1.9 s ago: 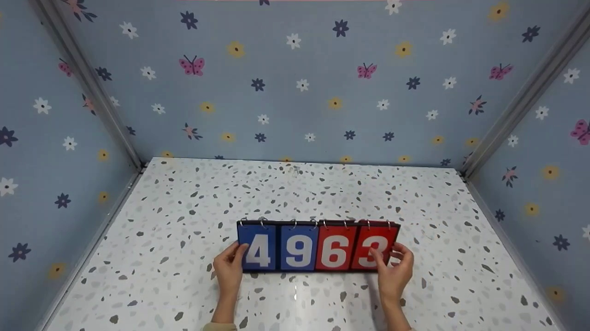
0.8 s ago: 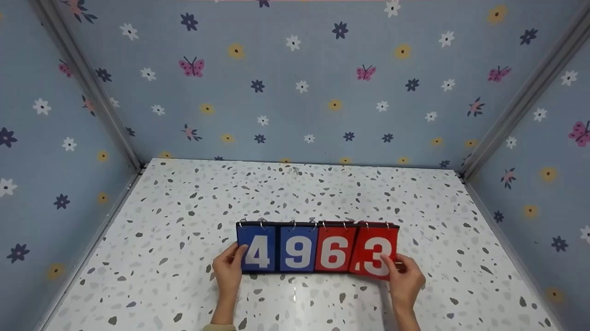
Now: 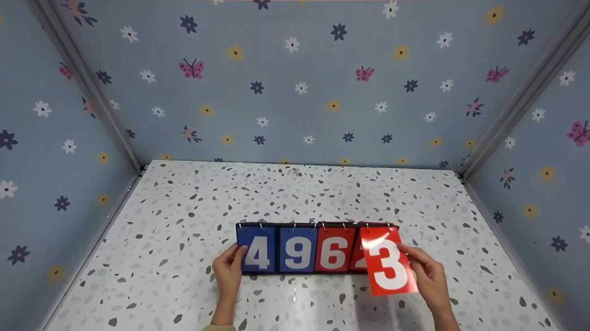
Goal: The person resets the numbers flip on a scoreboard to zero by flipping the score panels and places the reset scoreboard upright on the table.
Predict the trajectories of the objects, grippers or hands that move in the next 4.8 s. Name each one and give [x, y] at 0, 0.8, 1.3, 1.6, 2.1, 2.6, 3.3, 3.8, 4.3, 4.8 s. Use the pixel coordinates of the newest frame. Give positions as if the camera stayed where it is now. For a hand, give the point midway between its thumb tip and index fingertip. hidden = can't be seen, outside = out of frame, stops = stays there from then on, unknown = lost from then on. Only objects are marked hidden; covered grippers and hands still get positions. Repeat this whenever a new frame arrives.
red number card (3 front, 2 back): [387, 260] [392, 212] [379, 195] [374, 195] [371, 203] hidden hidden hidden hidden hidden
red number card (2 front, 1 back): [360, 254] [360, 254] [360, 254] [360, 254] [360, 254] [360, 254] [360, 254] [360, 254] [371, 249] [373, 253]
right hand: [397, 245] [394, 213] [384, 195] [381, 194] [379, 199] [386, 205] [394, 230] [382, 243] [377, 245] [378, 248]

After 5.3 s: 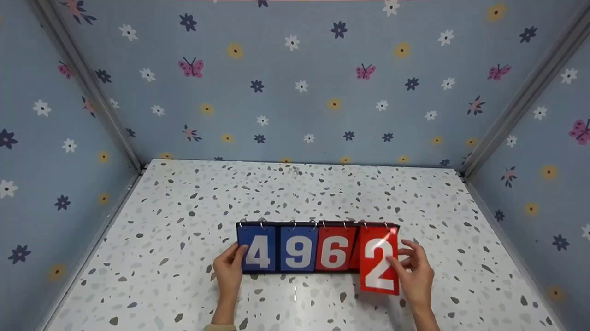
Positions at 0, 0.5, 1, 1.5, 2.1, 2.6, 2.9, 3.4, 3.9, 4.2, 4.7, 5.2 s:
red number card (2 front, 1 back): [379, 260] [385, 261] [393, 228] [387, 195] [372, 199] [371, 218] hidden hidden hidden hidden hidden hidden
red number card (1 front, 0 back): [356, 255] [356, 255] [356, 255] [356, 255] [356, 255] [356, 255] [356, 255] [356, 255] [356, 255] [375, 249] [374, 251] [381, 260]
right hand: [388, 243] [395, 243] [395, 224] [390, 200] [383, 201] [388, 206] [397, 212] [394, 230] [384, 241] [379, 244] [379, 246] [389, 243]

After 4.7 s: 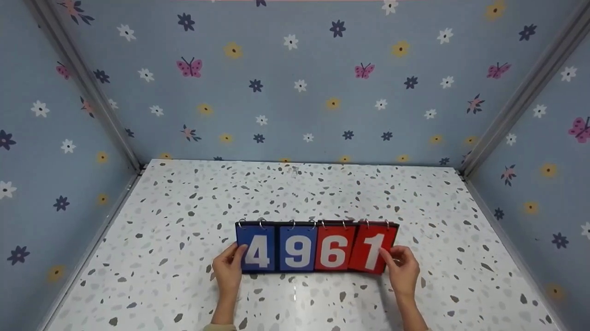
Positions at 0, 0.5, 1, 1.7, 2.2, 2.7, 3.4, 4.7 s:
red number card (1 front, 0 back): [372, 251] [379, 259] [388, 259] [397, 212] [378, 192] [373, 197] hidden hidden
right hand: [379, 245] [388, 243] [396, 241] [398, 212] [384, 193] [382, 193] [386, 207] [356, 247]

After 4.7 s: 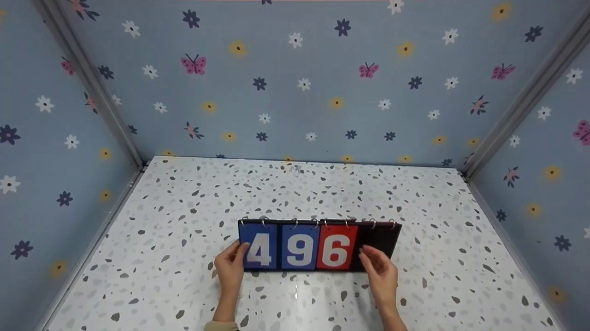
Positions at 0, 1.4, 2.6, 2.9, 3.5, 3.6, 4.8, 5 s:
red number card (6 front, 5 back): [336, 248] [338, 254] [344, 253] [347, 235] [345, 192] [343, 190] hidden hidden
right hand: [358, 247] [344, 249] [352, 240] [354, 225] [350, 194] [348, 191] [355, 204] [358, 213]

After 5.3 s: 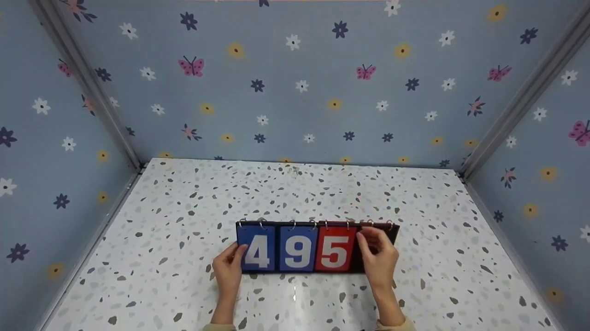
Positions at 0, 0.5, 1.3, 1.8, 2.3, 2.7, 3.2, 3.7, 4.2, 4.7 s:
red number card (5 front, 4 back): [335, 250] [335, 250] [335, 250] [337, 252] [342, 260] [344, 261] [348, 248] [347, 212] [342, 193] [336, 194]
right hand: [353, 227] [343, 242] [341, 247] [344, 249] [349, 245] [352, 244] [354, 233] [355, 211] [348, 195] [342, 191]

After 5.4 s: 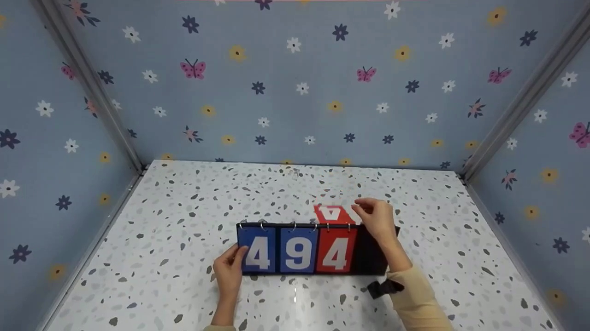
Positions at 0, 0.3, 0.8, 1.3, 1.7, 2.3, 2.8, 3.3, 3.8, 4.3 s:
red number card (4 front, 3 back): [336, 251] [336, 251] [336, 251] [336, 251] [334, 251] [333, 253] [338, 255] [339, 259] [345, 255] [342, 218]
right hand: [347, 199] [353, 202] [359, 222] [349, 240] [343, 247] [342, 249] [346, 247] [346, 248] [351, 241] [352, 219]

